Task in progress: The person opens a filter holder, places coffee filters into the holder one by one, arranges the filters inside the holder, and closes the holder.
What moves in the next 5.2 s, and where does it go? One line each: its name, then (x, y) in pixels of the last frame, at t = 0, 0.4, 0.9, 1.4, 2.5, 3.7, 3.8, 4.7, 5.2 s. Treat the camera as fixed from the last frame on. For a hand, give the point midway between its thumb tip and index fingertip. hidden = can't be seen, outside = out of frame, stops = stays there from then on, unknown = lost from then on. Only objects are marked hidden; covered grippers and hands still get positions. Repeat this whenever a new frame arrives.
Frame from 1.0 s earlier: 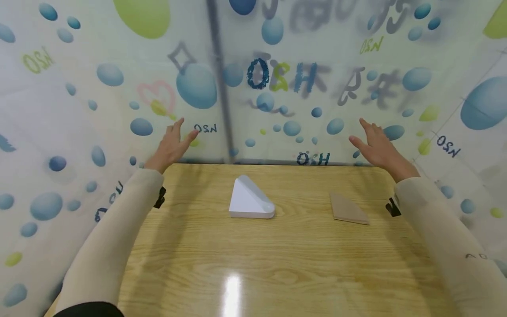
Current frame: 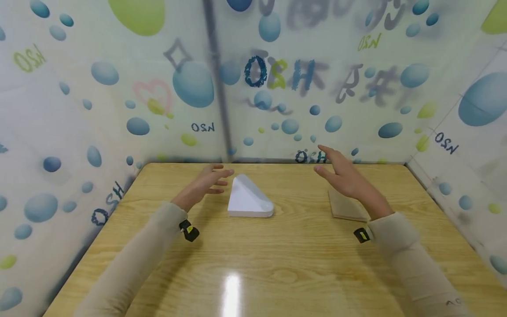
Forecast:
white filter holder with translucent hinged lid: (248, 199) (248, 199) (250, 199) (251, 198) (248, 203) (249, 209) (249, 209) (243, 210) (241, 209)
left hand: (223, 168) (236, 183) (239, 186) (240, 184) (235, 190) (234, 206) (234, 207) (235, 211) (236, 211)
right hand: (313, 155) (303, 164) (296, 168) (296, 173) (290, 176) (282, 181) (279, 183) (244, 202) (238, 203)

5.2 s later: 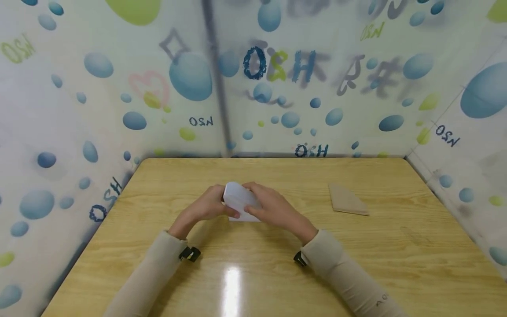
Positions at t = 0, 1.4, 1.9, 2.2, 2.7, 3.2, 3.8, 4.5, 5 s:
right hand: (238, 198) (238, 197) (237, 197) (237, 197) (240, 195) (244, 191) (250, 189) (254, 189) (258, 190)

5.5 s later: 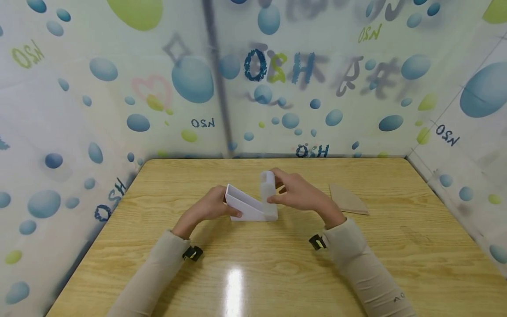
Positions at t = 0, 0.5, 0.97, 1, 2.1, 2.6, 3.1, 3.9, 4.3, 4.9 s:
right hand: (262, 189) (266, 191) (269, 190) (269, 190) (280, 190) (288, 191) (293, 192) (297, 194) (296, 194) (313, 171)

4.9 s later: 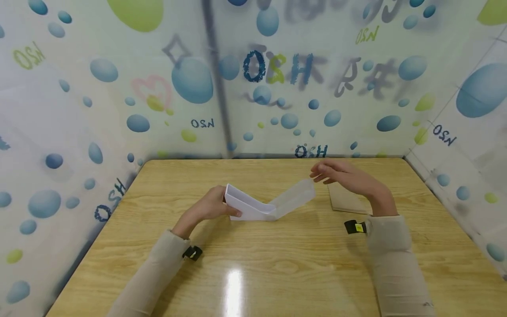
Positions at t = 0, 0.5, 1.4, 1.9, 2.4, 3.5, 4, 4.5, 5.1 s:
brown paper coffee filter: (345, 200) (345, 200) (345, 200) (345, 200) (342, 196) (344, 195) (344, 195) (345, 193) (345, 185)
right hand: (311, 171) (330, 166) (349, 184) (348, 196) (349, 200) (350, 201) (350, 199) (350, 195) (348, 185)

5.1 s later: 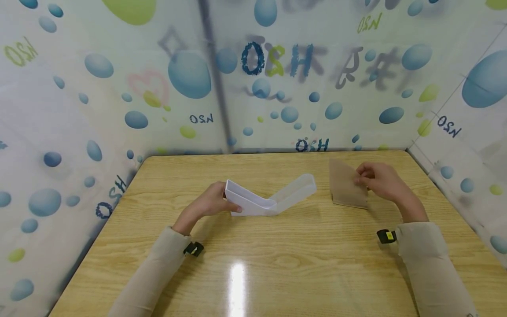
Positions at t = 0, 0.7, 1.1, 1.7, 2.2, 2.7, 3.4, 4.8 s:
brown paper coffee filter: (345, 181) (339, 165) (337, 160) (331, 158) (320, 156) (311, 157) (296, 159) (257, 177)
right hand: (350, 179) (345, 166) (344, 162) (340, 160) (328, 159) (318, 159) (302, 161) (265, 177)

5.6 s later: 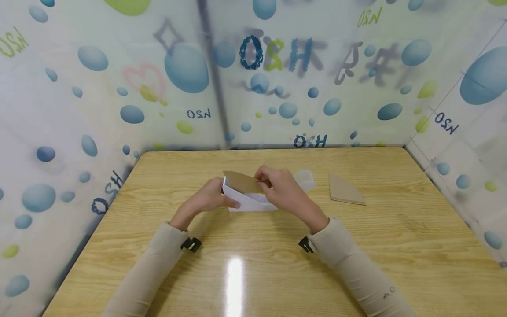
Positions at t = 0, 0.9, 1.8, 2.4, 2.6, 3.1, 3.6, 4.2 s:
right hand: (251, 183) (247, 192) (243, 196) (241, 202) (240, 201) (240, 200) (240, 201) (243, 194)

